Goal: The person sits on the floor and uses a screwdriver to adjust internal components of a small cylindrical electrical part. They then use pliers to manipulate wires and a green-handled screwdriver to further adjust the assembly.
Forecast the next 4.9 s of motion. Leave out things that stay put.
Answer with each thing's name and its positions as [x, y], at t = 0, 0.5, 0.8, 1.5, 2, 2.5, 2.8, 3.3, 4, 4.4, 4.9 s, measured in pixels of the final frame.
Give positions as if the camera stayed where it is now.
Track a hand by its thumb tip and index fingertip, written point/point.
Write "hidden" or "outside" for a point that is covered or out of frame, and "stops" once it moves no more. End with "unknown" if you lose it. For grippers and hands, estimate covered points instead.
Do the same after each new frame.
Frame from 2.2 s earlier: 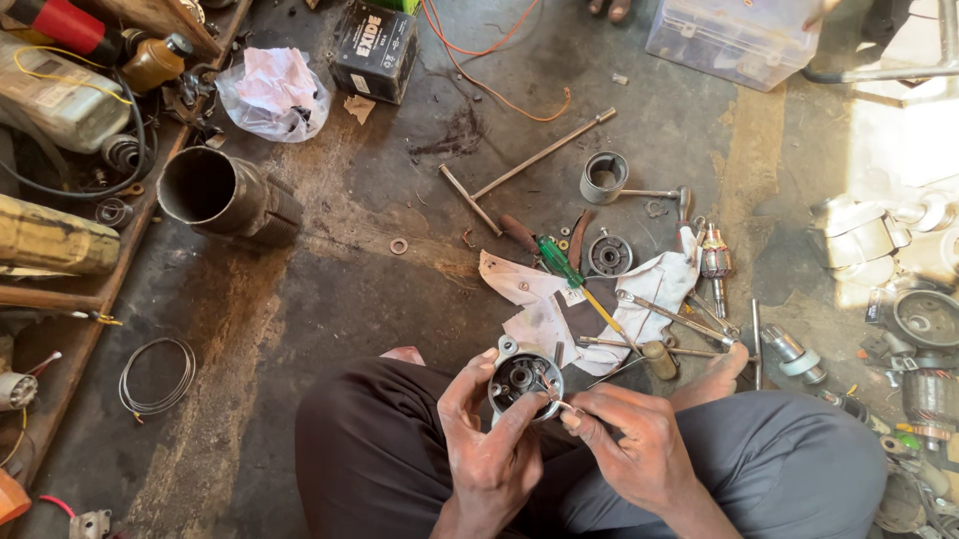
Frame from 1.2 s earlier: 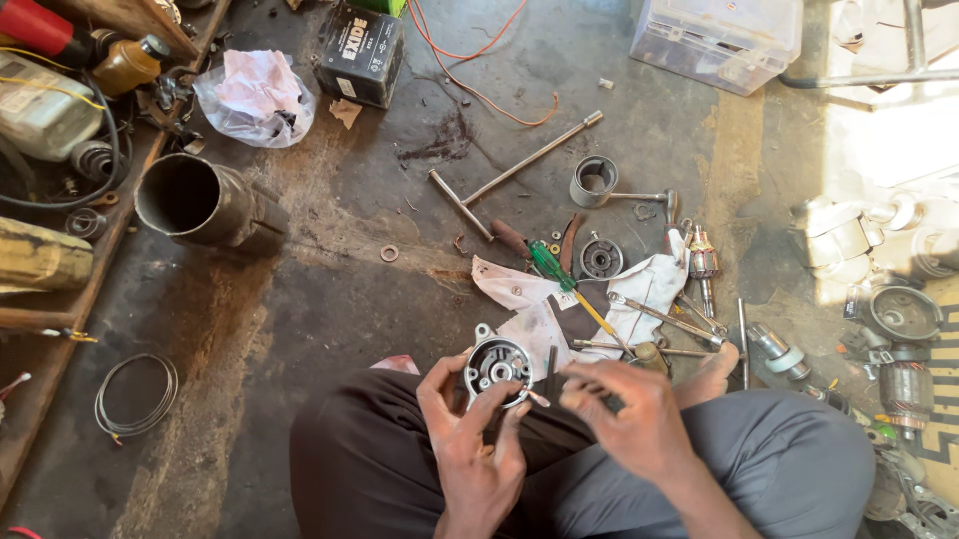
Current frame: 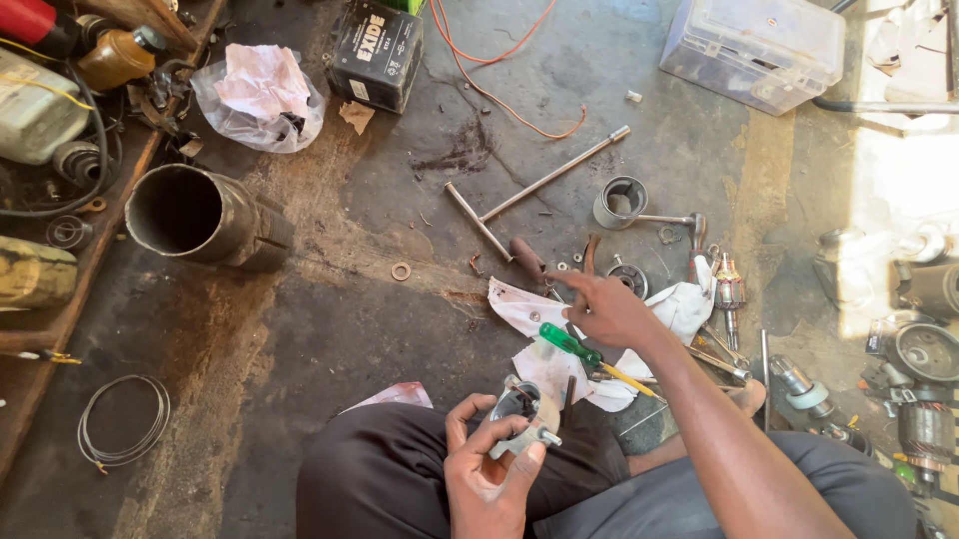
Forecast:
round metal motor end housing: [520, 415] [523, 408] [520, 406] [509, 401] stops
left hand: [538, 444]/[530, 427] [547, 437]/[539, 418] [545, 439]/[534, 416] [531, 424]/[524, 408] [518, 415]/[513, 396] [518, 416]/[513, 398] [519, 417]/[515, 396] [518, 416]/[516, 398] stops
right hand: [572, 308]/[557, 271] [580, 283]/[570, 275] [577, 287]/[577, 274] [562, 299]/[551, 286] [542, 414]/[524, 403] [543, 406]/[528, 394] [539, 422]/[519, 397] [541, 419]/[521, 403] [574, 294]/[577, 268] [581, 285]/[585, 276] [586, 281]/[575, 261]

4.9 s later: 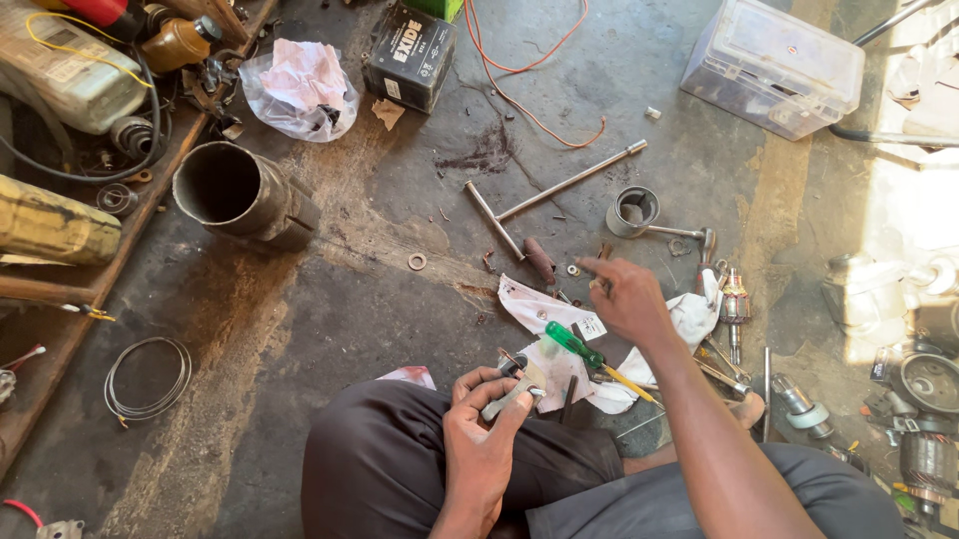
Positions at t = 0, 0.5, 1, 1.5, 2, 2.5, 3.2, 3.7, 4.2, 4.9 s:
small brass washer: [586, 272] [588, 263] [518, 393] hidden hidden hidden hidden hidden hidden hidden
right hand: [594, 284]/[585, 265] [602, 275]/[588, 264] [543, 391]/[534, 380] [528, 400]/[519, 369] [570, 351]/[565, 326] [583, 303]/[572, 292] [553, 364]/[545, 353] [540, 392]/[526, 378] [589, 289]/[584, 275] [593, 266]/[598, 262]

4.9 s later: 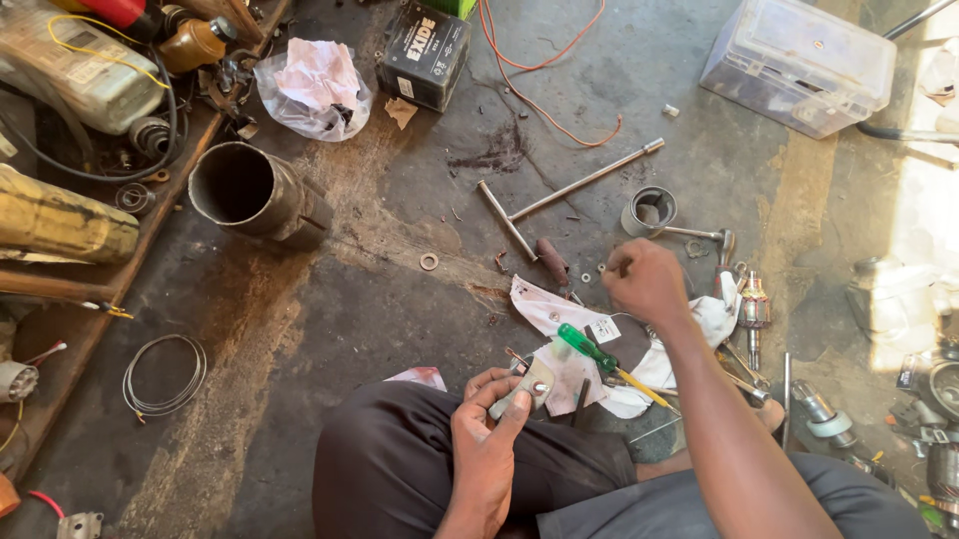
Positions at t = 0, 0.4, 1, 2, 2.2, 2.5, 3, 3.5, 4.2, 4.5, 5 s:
round metal motor end housing: [523, 385] [522, 384] [519, 386] [527, 387] [527, 385] [524, 392] [549, 388] [562, 401] [559, 402] [562, 402] [574, 404]
small silver nut: [601, 268] [601, 268] [601, 268] [601, 268] [602, 274] [615, 262] [657, 419] [629, 450] [624, 446] [622, 445] [630, 436]
small brass washer: hidden [598, 282] [542, 392] hidden hidden hidden hidden hidden hidden hidden hidden
left hand: [526, 394]/[529, 385] [526, 394]/[529, 385] [526, 394]/[530, 384] [527, 395]/[533, 390] [526, 394]/[536, 392] [526, 393]/[536, 390] [557, 410]/[554, 396] [570, 427]/[567, 405] [568, 428]/[564, 406] [571, 429]/[567, 407] [586, 428]/[581, 405]
right hand: [606, 273]/[611, 268] [596, 285]/[599, 277] [551, 404]/[542, 379] [625, 269]/[616, 253] [607, 277]/[604, 263] [616, 257]/[612, 253] [640, 405]/[633, 377] [611, 444]/[610, 416] [597, 437]/[606, 422] [595, 445]/[612, 423] [630, 443]/[637, 395]

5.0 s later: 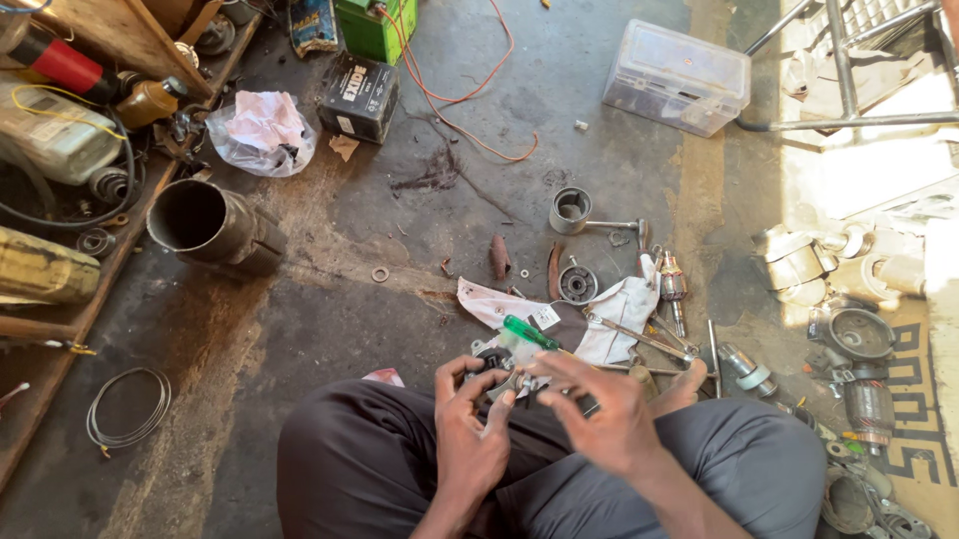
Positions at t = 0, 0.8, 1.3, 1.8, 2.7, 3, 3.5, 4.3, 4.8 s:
round metal motor end housing: [498, 374] [505, 345] [503, 351] [505, 354] [507, 356] [508, 355] [498, 353] [495, 352] [475, 349]
small silver nut: [524, 379] [532, 363] [534, 361] [537, 363] [538, 366] [537, 365] [529, 361] [530, 359] hidden
left hand: [509, 394]/[504, 375] [521, 369]/[518, 348] [519, 379]/[513, 356] [523, 386]/[517, 363] [523, 390]/[520, 366] [523, 390]/[520, 365] [517, 384]/[512, 359] [514, 381]/[509, 358] [493, 370]/[486, 350]
right hand: [543, 397]/[542, 353] [547, 371]/[557, 350] [540, 373]/[549, 363] [543, 377]/[547, 363] [539, 387]/[546, 369] [540, 382]/[545, 368] [566, 391]/[543, 371] [545, 385]/[525, 349] [528, 265]/[530, 256]

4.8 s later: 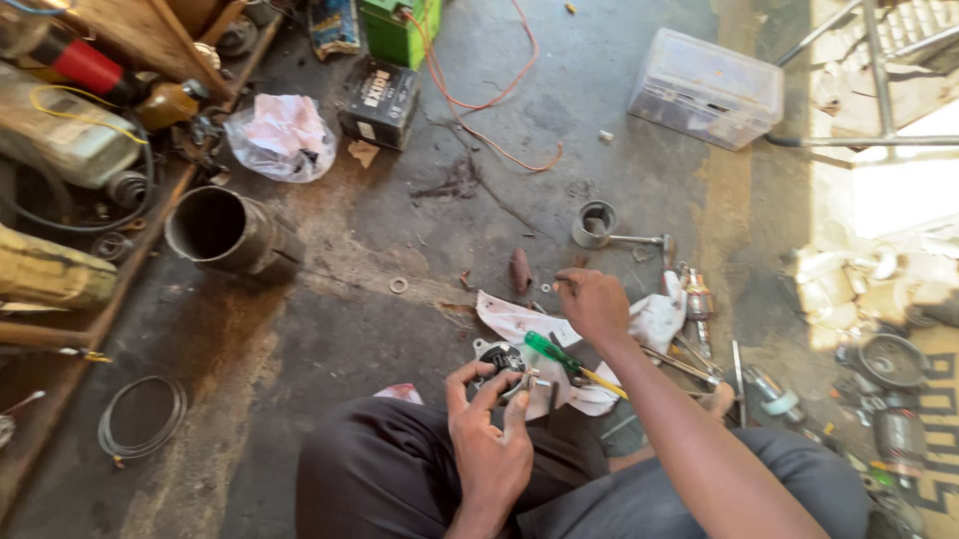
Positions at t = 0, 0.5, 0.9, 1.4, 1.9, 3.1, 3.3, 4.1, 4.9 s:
round metal motor end housing: [503, 374] [502, 379] [507, 380] [510, 382] [521, 386] stops
small silver nut: hidden hidden hidden hidden [580, 370] [541, 389] [543, 388] [538, 389] hidden
small silver washer: [545, 287] [536, 301] [528, 380] [521, 380] hidden hidden hidden hidden hidden
right hand: [555, 283]/[557, 273] [538, 303]/[541, 299] [536, 382]/[537, 366] [533, 389]/[534, 374] [580, 374]/[576, 349] [544, 400]/[550, 377] [550, 401]/[545, 356] [545, 393]/[549, 358] [551, 382]/[561, 355]

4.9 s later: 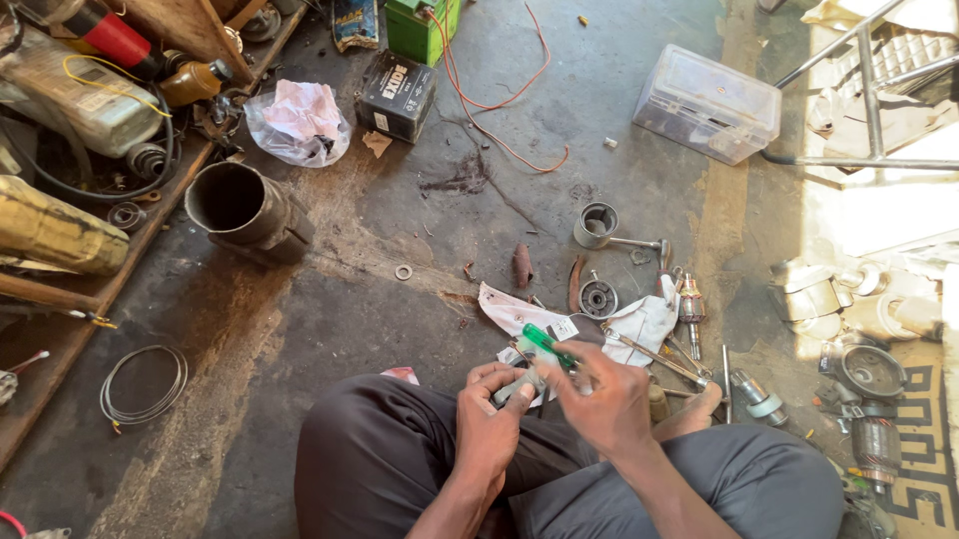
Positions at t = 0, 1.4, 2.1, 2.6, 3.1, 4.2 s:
round metal motor end housing: [524, 380] [510, 359] [535, 372] [519, 363] [526, 370] [540, 398]
small silver nut: hidden [539, 375] [564, 385] [555, 381] [563, 393] [574, 379]
left hand: [531, 390]/[527, 378] [520, 397]/[524, 369] [531, 397]/[540, 373] [522, 395]/[525, 367] [528, 398]/[531, 380] [571, 453]/[511, 327]
right hand: [549, 371]/[559, 345] [550, 372]/[542, 387] [573, 391]/[547, 387] [562, 390]/[566, 380] [574, 395]/[568, 412] [586, 384]/[577, 374]

